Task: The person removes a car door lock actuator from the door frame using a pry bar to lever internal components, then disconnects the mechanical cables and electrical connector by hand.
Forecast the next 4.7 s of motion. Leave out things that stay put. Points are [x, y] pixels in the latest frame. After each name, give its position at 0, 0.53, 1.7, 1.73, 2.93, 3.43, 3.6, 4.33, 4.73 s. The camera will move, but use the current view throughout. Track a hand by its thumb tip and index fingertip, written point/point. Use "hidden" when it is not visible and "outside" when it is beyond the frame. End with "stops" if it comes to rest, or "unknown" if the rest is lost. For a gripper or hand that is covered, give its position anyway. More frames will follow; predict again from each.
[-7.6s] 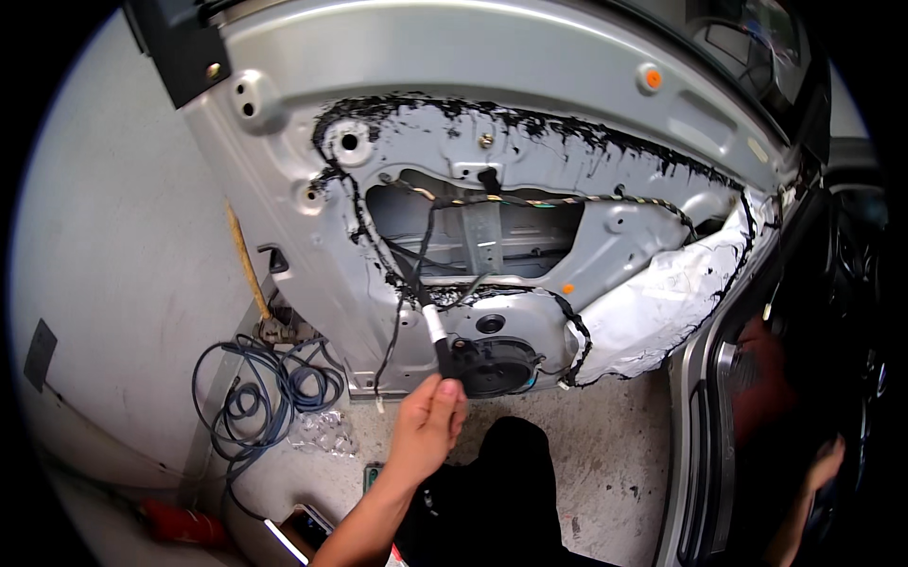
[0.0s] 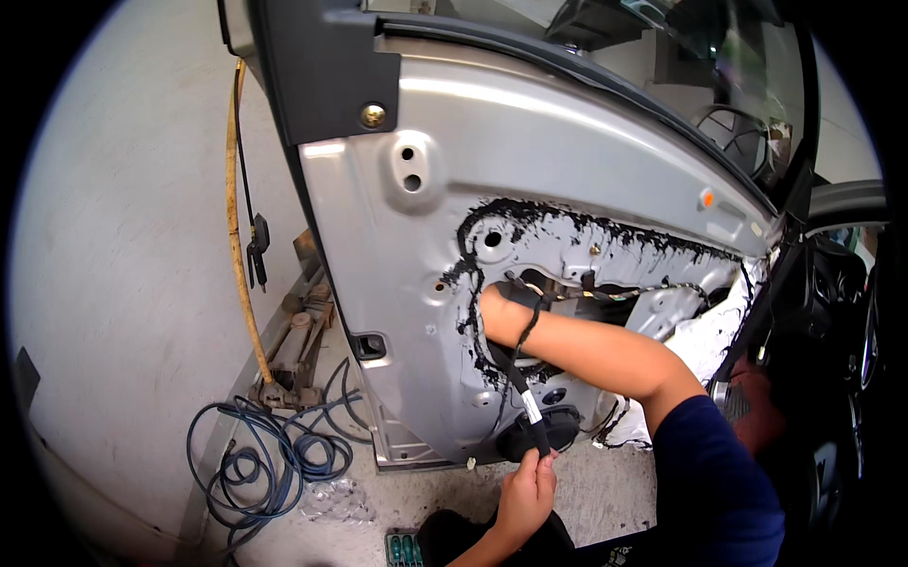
black sleeved lock cable with white label: [531, 407] [533, 405] [536, 406] [535, 406] [542, 399] [540, 403] [547, 393] [552, 372] [595, 439]
left hand: [549, 459]/[553, 457] [553, 456]/[557, 455] [556, 459]/[558, 453] [556, 459]/[558, 453] [569, 455]/[568, 446] [568, 457]/[568, 447] [577, 448]/[575, 443] [587, 420]/[588, 408] [517, 456]/[514, 440]
right hand: [447, 306]/[435, 296] [451, 301]/[439, 296] [433, 292]/[424, 288] [433, 292]/[423, 288] [444, 281]/[435, 278] [451, 283]/[441, 279] [465, 301]/[450, 294] [444, 323]/[447, 314] [436, 332]/[434, 329]

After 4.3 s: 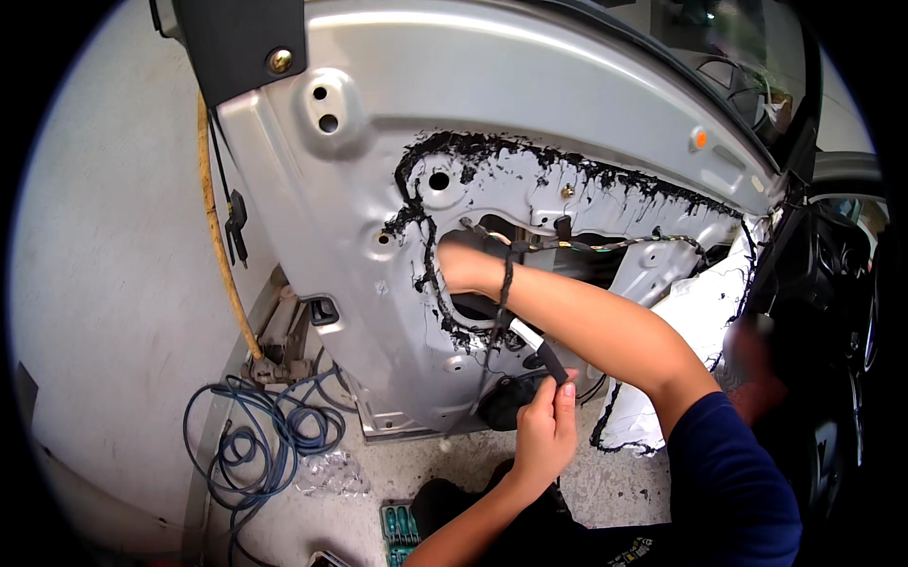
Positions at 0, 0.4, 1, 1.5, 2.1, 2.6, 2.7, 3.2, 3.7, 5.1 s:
black sleeved lock cable with white label: [526, 335] [577, 410] stops
black door lock actuator: hidden hidden hidden [445, 250] [430, 261] [414, 242] [417, 241] [406, 244] [385, 252] [359, 264]
left hand: [570, 387]/[571, 374] [492, 427]/[490, 409] [344, 323]/[319, 303] [363, 334]/[334, 323] [359, 327]/[339, 323] [361, 324]/[337, 308] [362, 322]/[341, 309] [362, 328]/[303, 310] [353, 327]/[308, 312] [344, 333]/[302, 318]
right hand: [413, 284]/[416, 274] [407, 294]/[405, 291] [408, 273]/[417, 275] [428, 267]/[422, 257] [419, 288]/[395, 268] [393, 271]/[397, 268] [400, 260]/[401, 260] [409, 250]/[405, 252] [409, 234]/[404, 248] [392, 265]/[379, 260]

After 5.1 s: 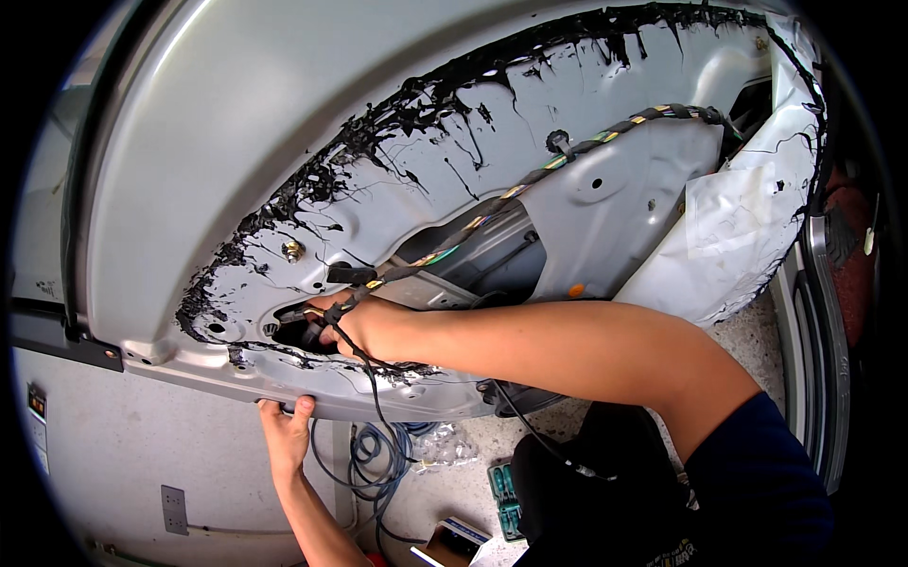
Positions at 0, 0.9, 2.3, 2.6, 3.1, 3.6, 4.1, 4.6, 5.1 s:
red-handled pry bar: [524, 545] [524, 545] [524, 545] [524, 545] [524, 545] [524, 545] [536, 532] outside hidden
black door lock actuator: [298, 333] [301, 330] [323, 322] [327, 312] [326, 293] [325, 299] [325, 304] [324, 309] [330, 342]
left hand: [311, 397]/[295, 384] [315, 396]/[292, 381] [329, 395]/[301, 376] [330, 387]/[299, 372] [318, 395]/[283, 374] [505, 540]/[493, 546] [546, 524]/[544, 528] outside [179, 566]/[210, 473]
right hand: [314, 327]/[304, 328] [328, 330]/[321, 319] [329, 318]/[342, 326] [327, 314]/[341, 314] [320, 318]/[324, 322] [319, 279]/[326, 294] [347, 270]/[349, 282] [338, 301]/[343, 308] [339, 345]/[348, 357]

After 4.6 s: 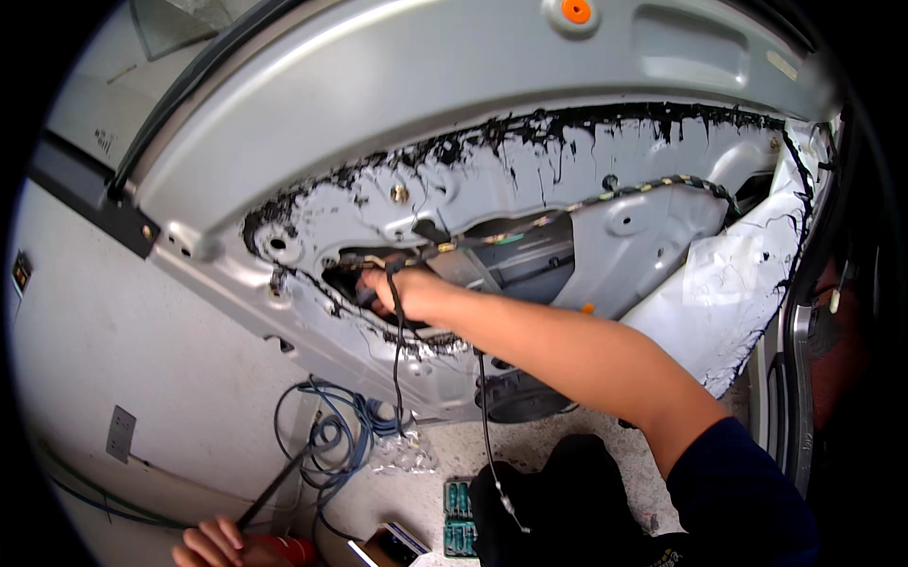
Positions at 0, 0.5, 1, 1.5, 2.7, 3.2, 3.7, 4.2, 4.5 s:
red-handled pry bar: [255, 510] [230, 241] [261, 182] [282, 120] [276, 181] [256, 178] [198, 193] [264, 195] [230, 286]
black door lock actuator: [346, 282] [350, 309] [349, 308] [346, 308] [350, 312] [348, 314] [348, 308] [350, 313] [345, 306]
left hand: outside [169, 451]/[234, 370] [237, 392]/[270, 339] [289, 259]/[291, 274] [340, 244]/[309, 302] [282, 183]/[295, 275] [149, 260]/[212, 323] [301, 202]/[304, 283] [194, 309]/[245, 358]
right hand: [362, 277]/[363, 287] [359, 313]/[362, 328] [361, 307]/[360, 322] [361, 304]/[355, 316] [353, 304]/[350, 304] [363, 312]/[363, 304] [364, 307]/[358, 305] [372, 307]/[361, 303] [357, 294]/[360, 306]

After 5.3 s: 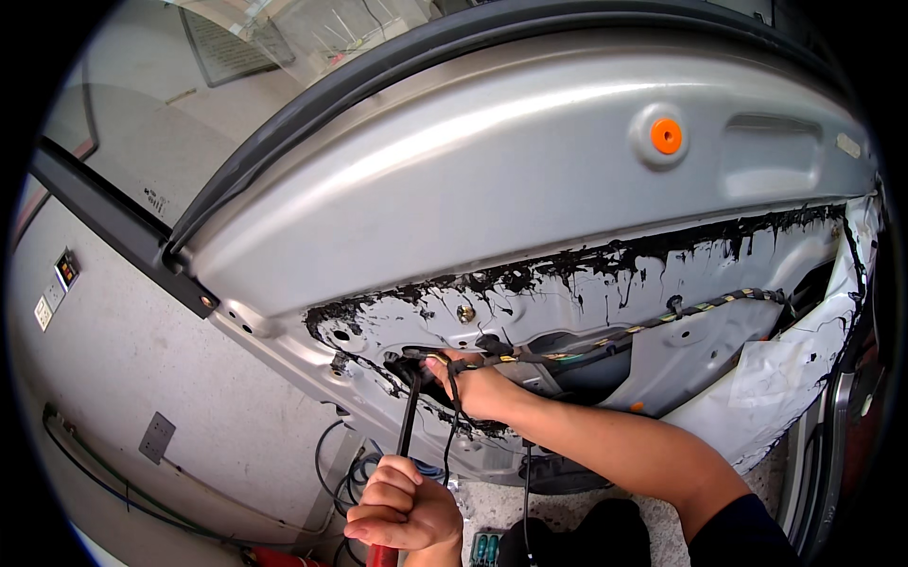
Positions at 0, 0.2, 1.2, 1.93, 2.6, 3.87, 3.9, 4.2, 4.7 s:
black sleeved lock cable with white label: [528, 471] [528, 471] [528, 471] [528, 471] [528, 471] [528, 471] [528, 471] [515, 396] [521, 392]
red-handled pry bar: [397, 475] [402, 474] [326, 476] [327, 458] outside hidden hidden hidden hidden
wired electrical connector with purple insert: hidden hidden [438, 353] [441, 349] [480, 395] [433, 400] [428, 403] stops
black door lock actuator: [409, 370] [408, 371] [417, 356] [419, 352] hidden hidden hidden hidden hidden
left hand: [346, 533]/[393, 514] [359, 538]/[402, 514] [293, 435]/[338, 459] [287, 418]/[334, 444] [284, 554]/outside [435, 438]/[449, 396] [455, 431]/[459, 390] [518, 437]/[529, 421] [509, 443]/[520, 420]
right hand: [428, 364]/[427, 369] [431, 364]/[439, 370] [448, 346]/[445, 346] [443, 343]/[451, 334] [455, 372]/[465, 419] [557, 387]/[534, 377] [572, 374]/[552, 363] [504, 329]/[485, 328] [439, 339]/[417, 333]

